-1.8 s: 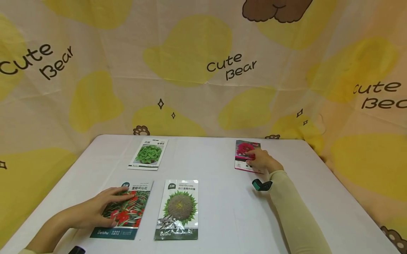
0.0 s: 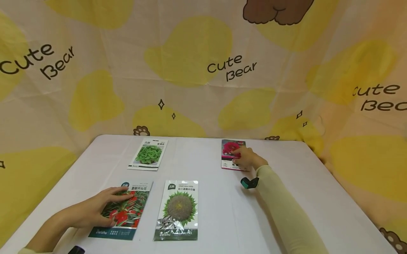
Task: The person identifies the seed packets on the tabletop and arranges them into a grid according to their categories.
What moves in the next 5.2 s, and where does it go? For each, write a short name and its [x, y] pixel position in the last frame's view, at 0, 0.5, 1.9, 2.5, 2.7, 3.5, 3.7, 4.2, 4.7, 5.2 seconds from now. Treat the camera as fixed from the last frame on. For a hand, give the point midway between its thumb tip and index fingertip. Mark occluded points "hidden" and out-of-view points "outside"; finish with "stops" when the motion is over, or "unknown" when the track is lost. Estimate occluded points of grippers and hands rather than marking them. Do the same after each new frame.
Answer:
pink flower seed packet: [234, 155] [228, 154] [213, 154] [208, 154] [205, 154] [194, 154] [192, 155] [188, 156] stops
right hand: [229, 157] [223, 157] [208, 156] [203, 157] [200, 157] [190, 158] [187, 159] [183, 160] stops

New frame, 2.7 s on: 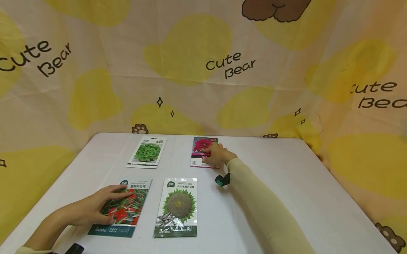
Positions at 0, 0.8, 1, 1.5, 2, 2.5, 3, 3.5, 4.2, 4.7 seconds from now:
pink flower seed packet: [204, 152] [193, 152] [191, 153] [187, 154] stops
right hand: [199, 155] [189, 156] [186, 157] [182, 158] [181, 158] [181, 157] [180, 157] [180, 157] [178, 160] [178, 155]

